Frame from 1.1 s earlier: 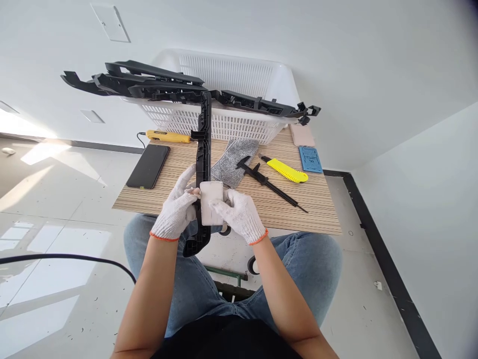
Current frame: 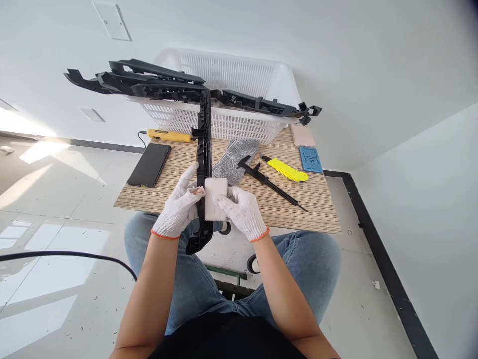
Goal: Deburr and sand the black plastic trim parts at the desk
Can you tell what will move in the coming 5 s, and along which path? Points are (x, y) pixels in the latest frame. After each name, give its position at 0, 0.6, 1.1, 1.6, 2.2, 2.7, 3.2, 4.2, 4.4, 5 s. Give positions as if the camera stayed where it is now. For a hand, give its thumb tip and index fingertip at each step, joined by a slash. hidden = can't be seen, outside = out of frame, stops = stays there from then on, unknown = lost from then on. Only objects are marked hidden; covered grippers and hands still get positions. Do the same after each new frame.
white and grey sanding sponge: (216, 198) (216, 189) (221, 187) (221, 190) (213, 197) (213, 197) (213, 196) (213, 195) (224, 179) (215, 203)
right hand: (214, 194)/(220, 198) (217, 195)/(212, 189) (216, 194)/(219, 189) (217, 200)/(221, 198) (213, 201)/(216, 198) (213, 201)/(217, 198) (213, 200)/(216, 197) (215, 200)/(213, 196) (213, 199)/(221, 176) (214, 190)/(220, 200)

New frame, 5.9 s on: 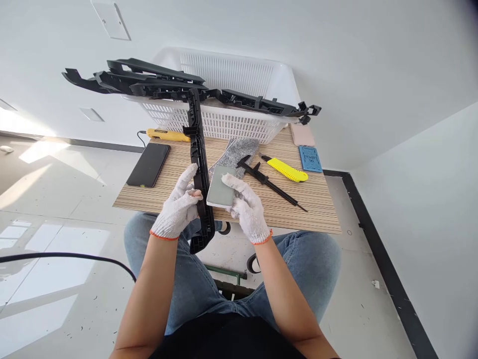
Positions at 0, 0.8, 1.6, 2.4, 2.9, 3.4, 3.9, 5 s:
long black plastic trim part: (200, 167) (200, 167) (205, 166) (231, 144) (233, 138) (223, 139) (224, 137) (223, 134)
white and grey sanding sponge: (223, 187) (228, 177) (205, 215) (227, 191) (231, 184) (228, 186) (230, 190) (235, 191)
left hand: (200, 196)/(194, 166) (196, 182)/(197, 164) (198, 184)/(200, 167) (217, 200)/(216, 189) (225, 214)/(227, 195) (216, 205)/(218, 191) (215, 208)/(218, 188) (218, 209)/(218, 188)
right hand: (228, 200)/(217, 182) (227, 196)/(228, 172) (200, 210)/(206, 217) (235, 181)/(215, 177) (236, 177)/(229, 184) (224, 191)/(243, 168) (228, 193)/(234, 173) (235, 190)/(240, 178)

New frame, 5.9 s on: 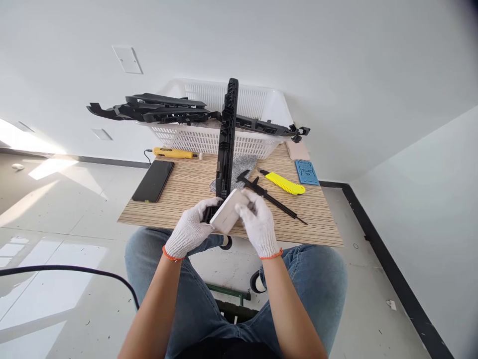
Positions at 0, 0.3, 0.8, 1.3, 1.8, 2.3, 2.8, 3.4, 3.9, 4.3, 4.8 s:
white and grey sanding sponge: (230, 211) (233, 208) (220, 220) (222, 214) (220, 216) (223, 207) (232, 203) (215, 213) (213, 214) (230, 204) (234, 201)

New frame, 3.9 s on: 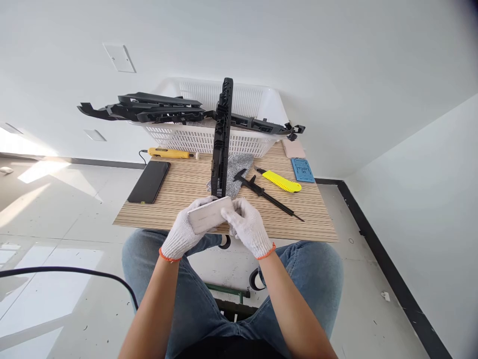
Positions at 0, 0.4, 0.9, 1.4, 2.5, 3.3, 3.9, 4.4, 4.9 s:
white and grey sanding sponge: (211, 214) (227, 204) (231, 201) (220, 208) (224, 208) (218, 213) (227, 205) (223, 210) (214, 218)
right hand: (225, 200)/(233, 206) (231, 197)/(239, 202) (235, 197)/(241, 204) (226, 201)/(231, 208) (229, 199)/(234, 206) (228, 199)/(232, 206) (234, 196)/(236, 203) (231, 197)/(235, 204) (228, 199)/(233, 204)

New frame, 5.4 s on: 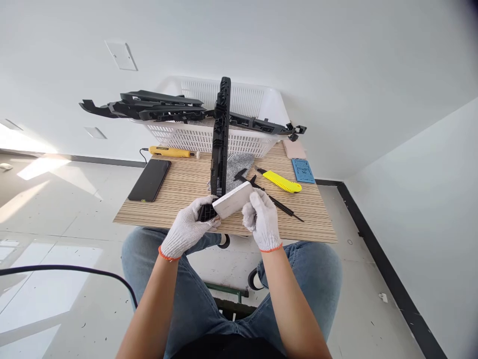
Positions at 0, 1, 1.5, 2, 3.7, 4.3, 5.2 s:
long black plastic trim part: (220, 150) (217, 148) (218, 149) (219, 150) (209, 147) (209, 147) (215, 147)
white and grey sanding sponge: (233, 200) (216, 213) (210, 218) (216, 214) (224, 195) (234, 191) (229, 193)
right hand: (250, 188)/(247, 194) (227, 202)/(228, 188) (223, 205)/(227, 191) (228, 204)/(231, 189) (227, 212)/(232, 186) (229, 204)/(229, 204) (221, 200)/(228, 207)

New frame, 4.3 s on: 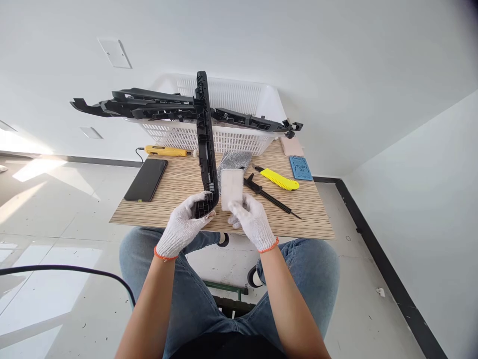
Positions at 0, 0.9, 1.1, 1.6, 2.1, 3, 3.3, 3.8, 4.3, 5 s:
long black plastic trim part: (206, 146) (212, 146) stops
white and grey sanding sponge: (232, 189) (227, 192) (237, 183) (233, 186) (235, 182) (227, 198) (230, 197) (225, 200) (226, 199) (240, 184)
right hand: (227, 202)/(227, 203) (219, 199)/(226, 205) (228, 191)/(233, 203) (225, 195)/(230, 205) (228, 193)/(229, 197) (225, 201)/(223, 187) (226, 203)/(231, 178) (218, 201)/(222, 190) (221, 200)/(222, 194) (234, 189)/(233, 187)

